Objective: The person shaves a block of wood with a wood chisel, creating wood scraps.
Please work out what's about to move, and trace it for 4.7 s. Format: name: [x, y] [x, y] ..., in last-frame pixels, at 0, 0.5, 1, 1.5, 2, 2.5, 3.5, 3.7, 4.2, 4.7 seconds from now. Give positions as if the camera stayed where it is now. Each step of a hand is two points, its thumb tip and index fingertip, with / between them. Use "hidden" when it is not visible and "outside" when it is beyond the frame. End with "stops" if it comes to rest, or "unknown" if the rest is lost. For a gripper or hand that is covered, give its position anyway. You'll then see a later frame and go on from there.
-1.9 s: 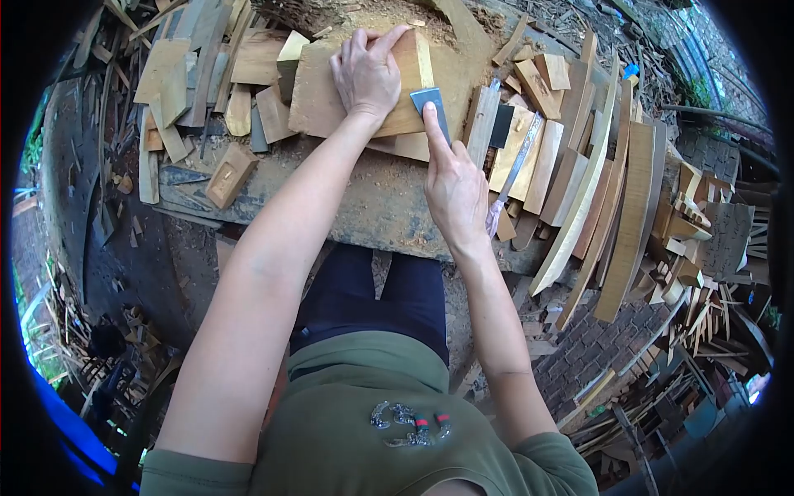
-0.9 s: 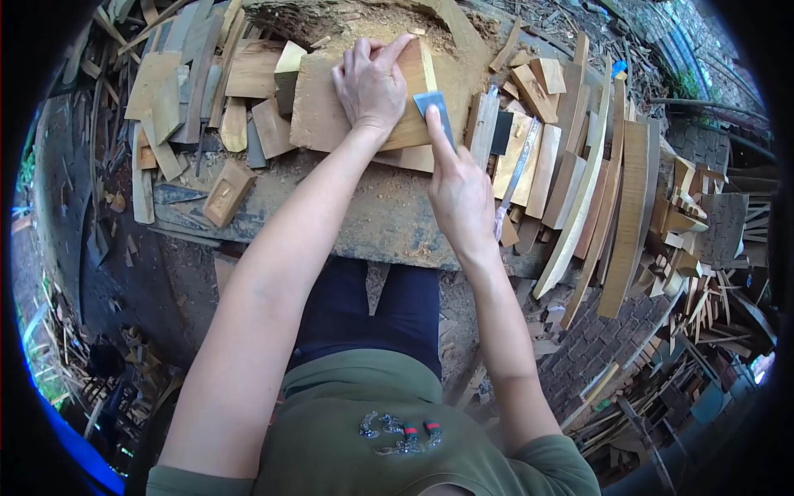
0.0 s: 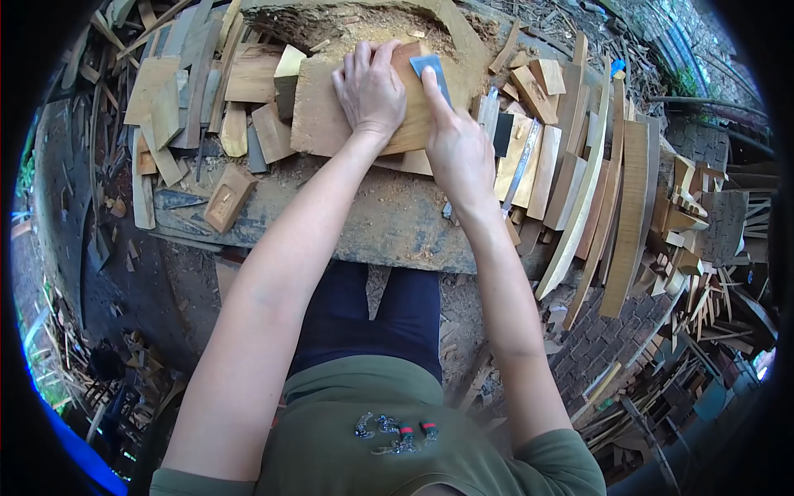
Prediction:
wide wood chisel with dark handle: [433, 83] [436, 103] [437, 105] [431, 77] [440, 114] [441, 127] [433, 100] [432, 95] [438, 123] [434, 94]
right hand: [444, 127]/[433, 79] [445, 144]/[433, 93] [445, 137]/[434, 92] [442, 128]/[434, 77] [444, 145]/[434, 97] [451, 172]/[436, 121] [441, 146]/[433, 93] [439, 140]/[430, 89] [445, 159]/[432, 108] [444, 138]/[433, 88]

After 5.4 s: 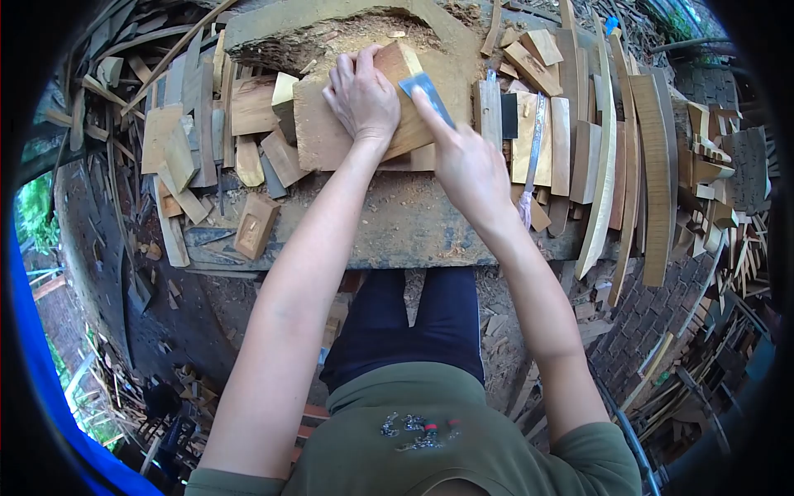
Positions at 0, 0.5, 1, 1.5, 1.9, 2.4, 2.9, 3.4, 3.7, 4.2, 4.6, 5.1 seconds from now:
wide wood chisel with dark handle: [427, 100] [419, 81] [422, 80] [428, 96] [419, 67] [411, 56] [438, 115] [451, 139] [444, 126] [440, 114] stops
left hand: [375, 68]/[376, 48] [374, 67]/[376, 48] [373, 69]/[376, 47] [373, 69]/[376, 48] [373, 67]/[374, 47] [373, 68]/[377, 43] [384, 65]/[395, 35] [378, 60]/[373, 45] stops
right hand: [446, 142]/[419, 93] [437, 121]/[411, 75] [445, 125]/[418, 78] [443, 128]/[417, 84] [439, 103]/[411, 62] [430, 91]/[402, 48] [451, 154]/[430, 106] [465, 178]/[443, 132] [459, 163]/[434, 121] [453, 153]/[431, 102] [452, 150]/[427, 99] [453, 156]/[430, 106]

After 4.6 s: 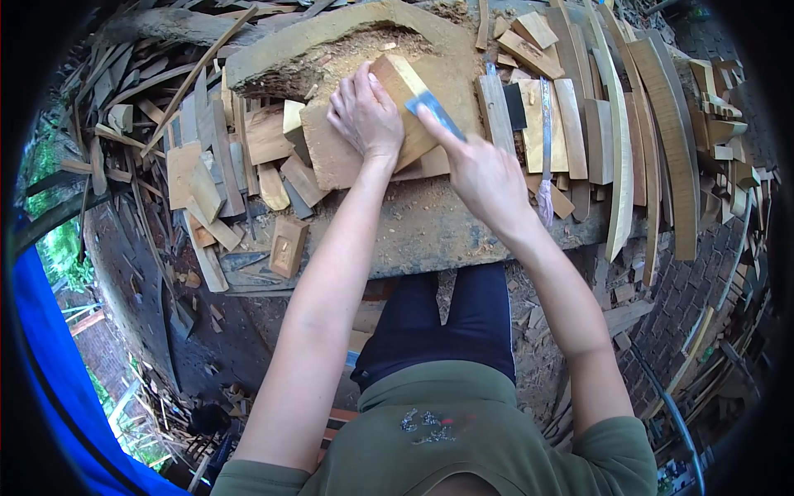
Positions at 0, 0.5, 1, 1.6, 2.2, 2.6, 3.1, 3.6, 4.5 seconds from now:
wide wood chisel with dark handle: [434, 117] [438, 120] [419, 90] [424, 96] [445, 130] [447, 130] [426, 103] [437, 114] [431, 104]
right hand: [457, 152]/[424, 107] [459, 158]/[428, 113] [440, 135]/[410, 92] [444, 127]/[407, 87] [472, 167]/[435, 126] [471, 166]/[431, 124] [457, 145]/[418, 103] [462, 150]/[423, 108] [449, 132]/[413, 93]

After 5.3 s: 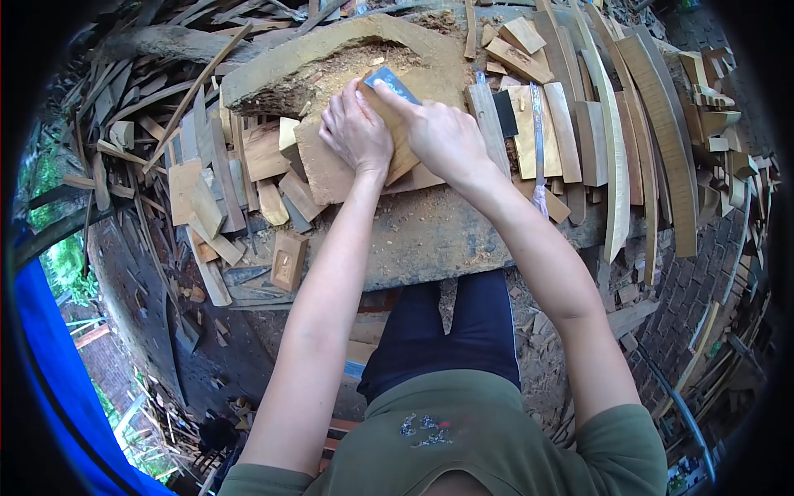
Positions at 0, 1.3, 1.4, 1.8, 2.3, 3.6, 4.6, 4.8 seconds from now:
wooden block: [396, 126] [405, 116] [403, 118] [390, 117] [401, 172] [366, 155] [362, 139] [358, 142]
wide wood chisel with dark handle: [393, 89] [537, 121] [538, 113] [545, 124] stops
left hand: [360, 92]/[354, 80] [412, 112]/[383, 79] [395, 109]/[371, 80] [412, 163]/[364, 139] [425, 215]/[370, 186] [329, 171]/[324, 159] [306, 123]/[297, 118] [343, 139]/[300, 126]
right hand: [425, 124]/[388, 93] [532, 142]/[533, 119] [531, 144]/[531, 121] [411, 83]/[398, 64] [419, 124]/[417, 116] [370, 97]/[375, 93] [512, 116]/[520, 116] [526, 108]/[530, 112]

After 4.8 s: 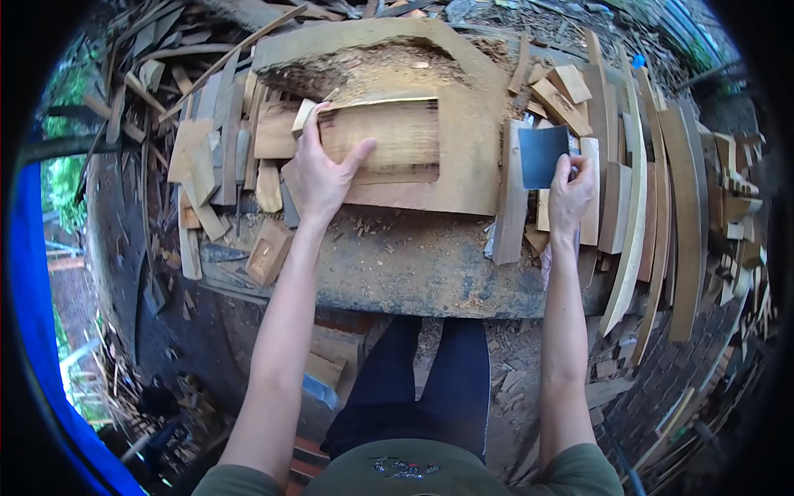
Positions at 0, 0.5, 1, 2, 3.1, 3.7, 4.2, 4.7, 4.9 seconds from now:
wooden block: [378, 141] [370, 146] [374, 149] [364, 150] [360, 154] [360, 152] [365, 153] stops
wide wood chisel with dark handle: [574, 174] [574, 174] [573, 177] [379, 169] [401, 191] [379, 137] [360, 139] [366, 163] [377, 195]
dark square sandpaper piece: [543, 157] [479, 145] [488, 161] stops
left hand: [364, 132]/[322, 107] [352, 168]/[340, 157] [328, 161]/[315, 140] [320, 128]/[317, 100] stops
right hand: [563, 154]/[565, 160] [489, 169]/[492, 153] [565, 214]/[581, 191] [407, 228]/[388, 180] [414, 228]/[409, 187] [398, 186]/[388, 146] [381, 195]/[375, 154] [389, 217]/[377, 172] [401, 249]/[389, 200]

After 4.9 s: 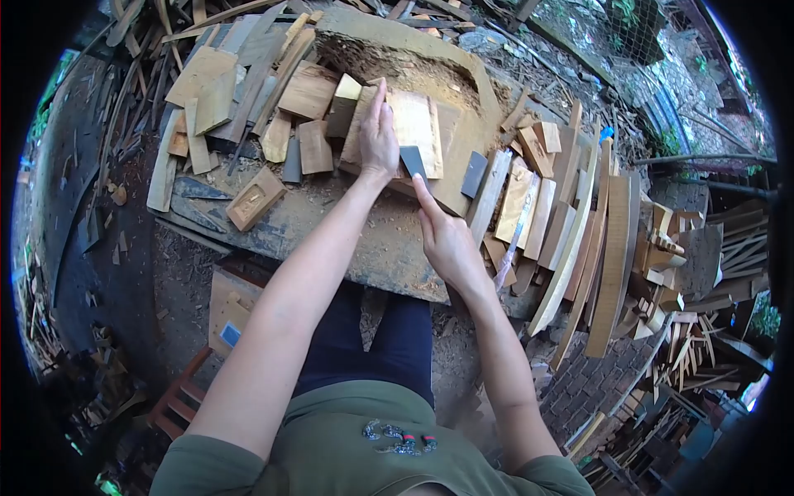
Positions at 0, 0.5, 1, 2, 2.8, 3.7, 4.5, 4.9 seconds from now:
wide wood chisel with dark handle: [416, 170] [415, 122] [416, 165] [414, 150] [427, 169] [435, 122] [421, 145] [419, 153]
right hand: [423, 215]/[422, 177] [422, 161]/[419, 129] [423, 210]/[420, 172] [423, 186]/[419, 152] [432, 210]/[431, 172] [437, 157]/[433, 129] [420, 181]/[417, 151] [421, 191]/[414, 159]

